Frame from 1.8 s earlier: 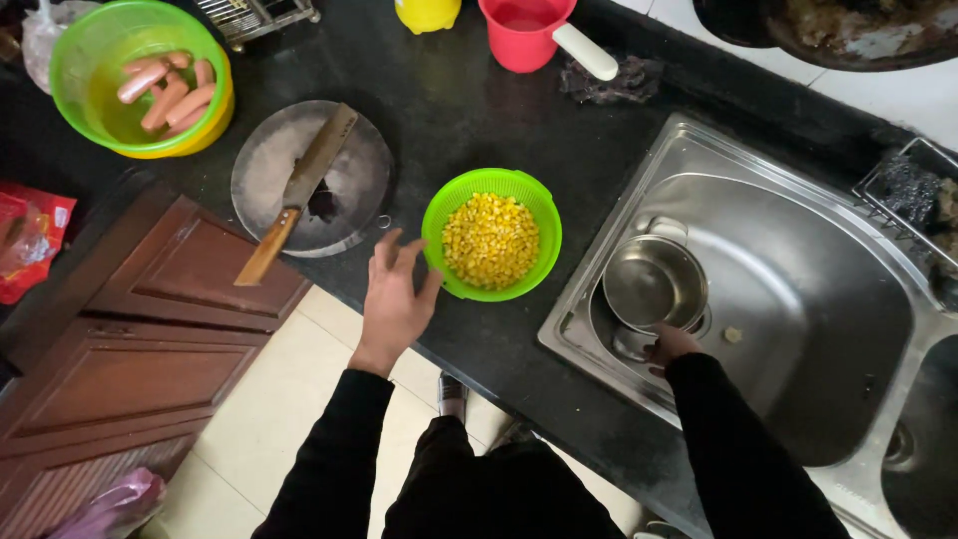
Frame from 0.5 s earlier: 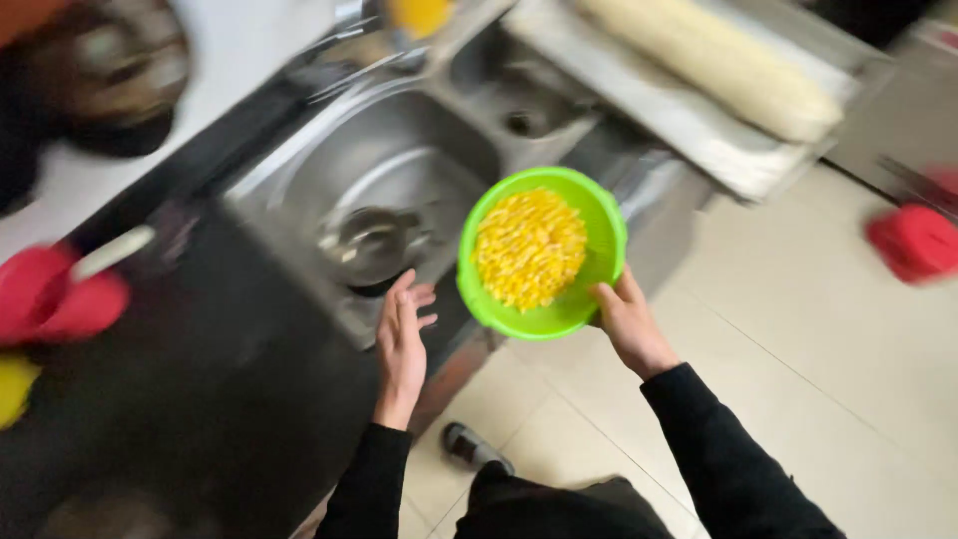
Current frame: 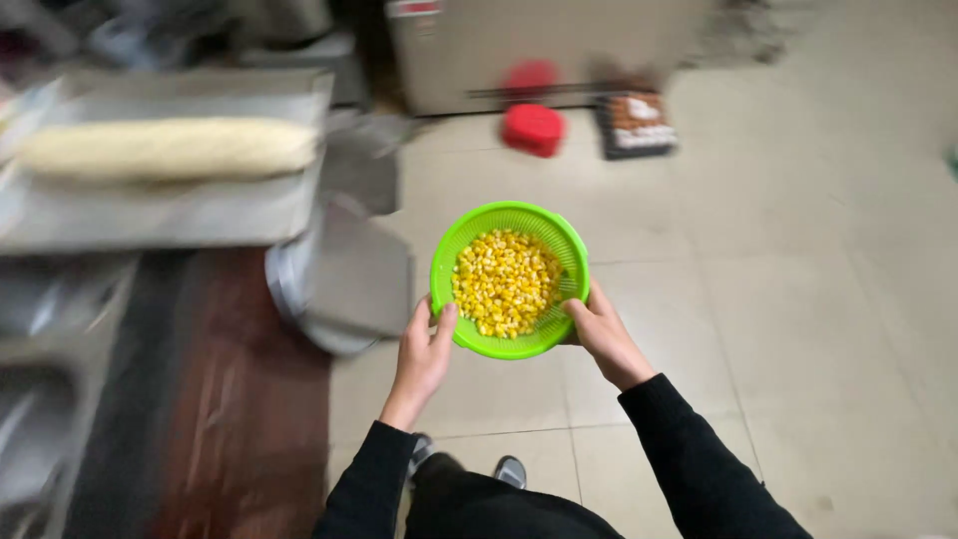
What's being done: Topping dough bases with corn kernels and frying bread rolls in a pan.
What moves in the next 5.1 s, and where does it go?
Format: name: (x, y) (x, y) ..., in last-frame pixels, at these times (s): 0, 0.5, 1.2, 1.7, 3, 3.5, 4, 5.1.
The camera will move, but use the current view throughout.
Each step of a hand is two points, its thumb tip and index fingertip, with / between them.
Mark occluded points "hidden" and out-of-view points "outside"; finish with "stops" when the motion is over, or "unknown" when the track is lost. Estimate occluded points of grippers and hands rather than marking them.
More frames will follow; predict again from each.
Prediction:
green plastic colander of corn: (509, 280) (932, 303) outside outside outside outside stops
left hand: (451, 307)/(447, 291) (770, 217)/(728, 229) outside outside outside outside outside outside
right hand: (564, 303)/(560, 270) (927, 362)/(937, 358) outside outside outside outside outside outside

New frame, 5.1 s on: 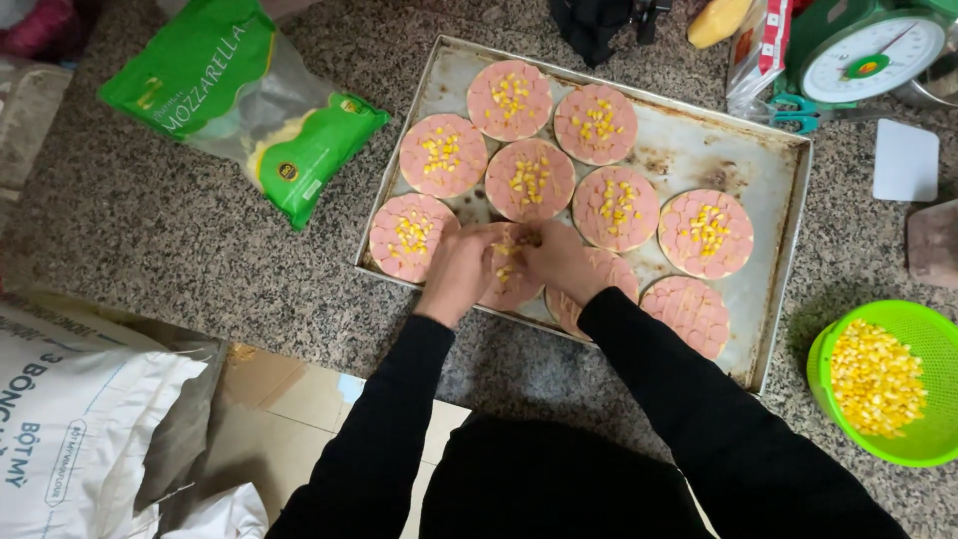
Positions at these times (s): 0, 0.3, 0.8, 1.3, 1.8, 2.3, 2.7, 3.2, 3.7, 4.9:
left hand: (492, 250)/(506, 241) (492, 265)/(500, 250) (494, 263)/(510, 249) (480, 271)/(492, 265) (487, 264)/(498, 251) (478, 276)/(484, 262) (512, 274)/(510, 261) (490, 257)/(493, 252) (472, 261)/(484, 252) (758, 357)/(752, 318)
right hand: (519, 248)/(513, 237) (511, 258)/(509, 247) (533, 259)/(521, 245) (529, 255)/(521, 246) (523, 254)/(519, 245) (533, 241)/(530, 240) (508, 252)/(510, 244) (515, 243)/(517, 243) (514, 232)/(515, 246) (856, 350)/(855, 353)

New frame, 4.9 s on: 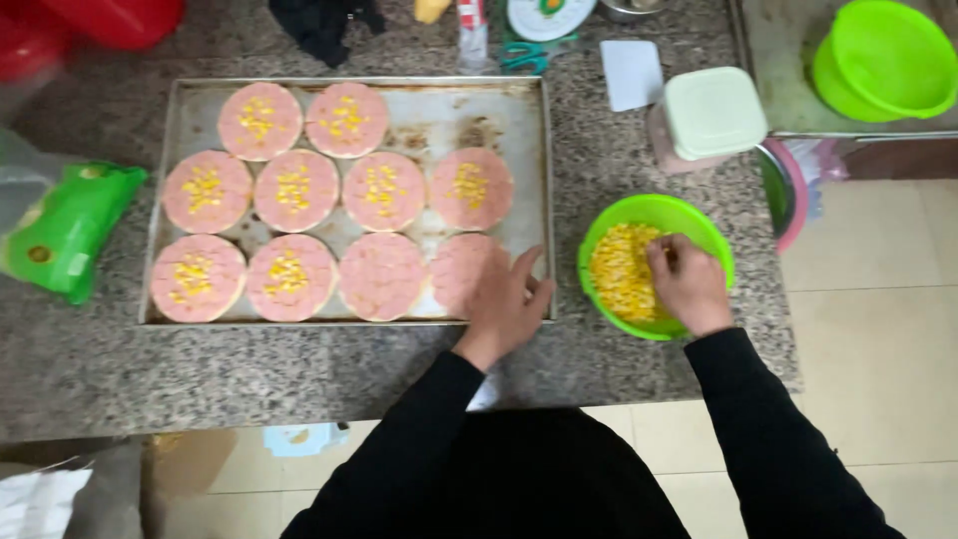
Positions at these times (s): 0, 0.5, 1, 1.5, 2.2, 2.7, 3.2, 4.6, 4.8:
handful of corn kernels: hidden hidden (656, 249) (578, 254) (388, 276) (391, 266) (384, 266) (377, 269) (388, 267)
left hand: (547, 283)/(540, 250) (595, 279)/(576, 238) (585, 276)/(572, 249) (563, 270)/(559, 241) (388, 275)/(386, 249) (378, 260)/(388, 249) (375, 288)/(381, 273) (352, 277)/(363, 258) (373, 283)/(383, 264)
right hand: (645, 248)/(652, 251) (615, 275)/(626, 268) (654, 235)/(647, 252) (568, 223)/(554, 245) (392, 273)/(395, 274) (404, 250)/(397, 245) (413, 271)/(406, 263) (426, 260)/(413, 252) (425, 260)/(416, 250)

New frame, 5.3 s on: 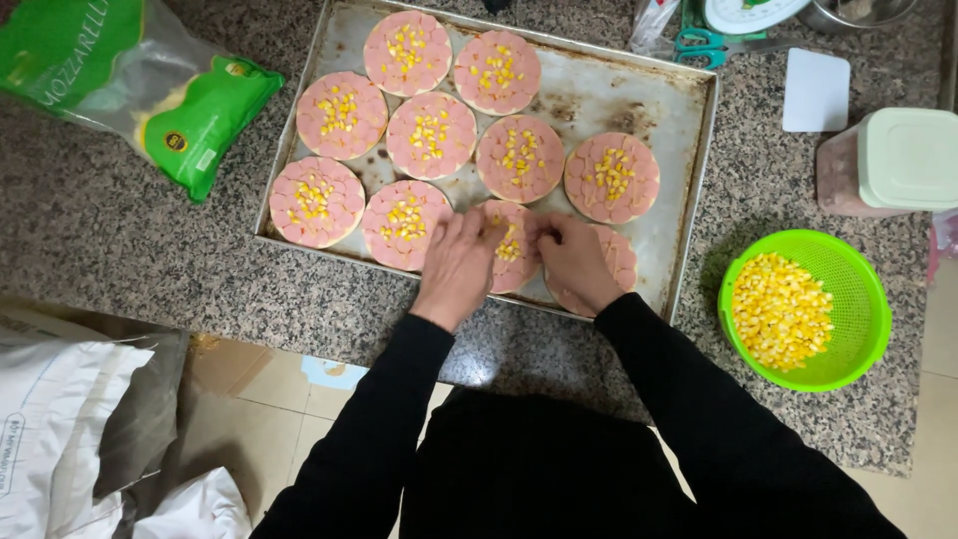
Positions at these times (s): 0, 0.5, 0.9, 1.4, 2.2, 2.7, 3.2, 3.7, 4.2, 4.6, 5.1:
handful of corn kernels: hidden hidden hidden hidden hidden (790, 283) (746, 276) (621, 284) (589, 269) (592, 259) (590, 258)
left hand: (490, 255)/(505, 231) (491, 275)/(505, 241) (485, 278)/(501, 251) (562, 279)/(577, 260) (724, 318)/(697, 266) (694, 301)/(681, 271) (685, 293)/(688, 272) (626, 301)/(617, 260) (590, 268)/(591, 256) (584, 254)/(600, 245) (583, 265)/(594, 263)
right hand: (543, 240)/(527, 230) (542, 245)/(533, 234) (547, 242)/(539, 236) (684, 240)/(669, 236) (748, 272)/(753, 289) (787, 245)/(774, 270) (736, 234)/(724, 259) (617, 248)/(602, 271) (582, 264)/(580, 249) (600, 250)/(591, 238) (590, 277)/(585, 264)

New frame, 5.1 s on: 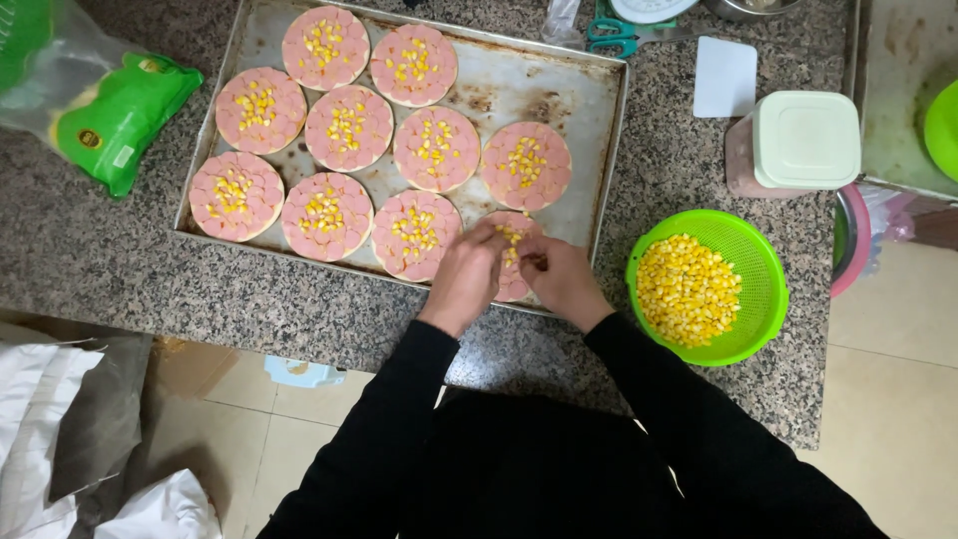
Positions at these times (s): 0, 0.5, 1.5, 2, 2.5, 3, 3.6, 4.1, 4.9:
left hand: (500, 252)/(512, 250) (502, 257)/(514, 250) (509, 272)/(519, 258) (478, 262)/(489, 244) (493, 263)/(504, 249) (520, 216)/(517, 211) (523, 222)/(521, 219) (493, 228)/(493, 226) (483, 268)/(491, 251)
right hand: (517, 265)/(514, 252) (531, 245)/(528, 236) (552, 254)/(538, 242) (528, 246)/(529, 238) (529, 248)/(528, 238) (549, 225)/(543, 223) (537, 225)/(525, 216) (543, 218)/(536, 222) (568, 241)/(556, 241)

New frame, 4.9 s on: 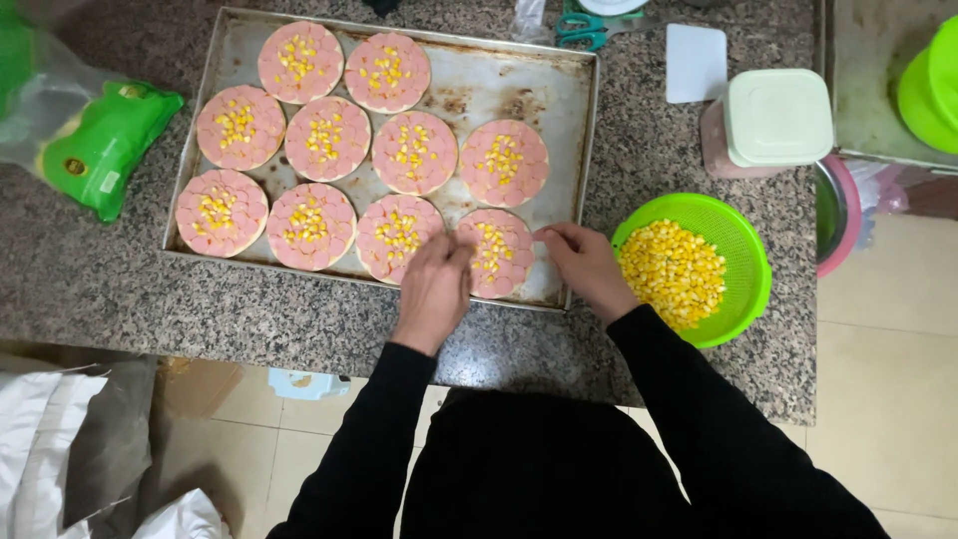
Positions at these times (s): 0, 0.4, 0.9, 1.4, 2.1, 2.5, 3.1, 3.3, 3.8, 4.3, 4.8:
green plastic colander of corn: (690, 269) (690, 269) (675, 272) (721, 277) (825, 346) outside outside outside outside outside outside
left hand: (467, 267)/(475, 250) (492, 264)/(496, 253) (578, 276)/(571, 273) (627, 288)/(626, 265) (705, 331)/(697, 298) (938, 461)/(923, 419) outside outside outside outside outside
right hand: (550, 234)/(540, 235) (696, 230)/(685, 224) (715, 297)/(725, 283) (746, 313)/(748, 296) (820, 401)/(842, 382) outside outside outside outside outside outside

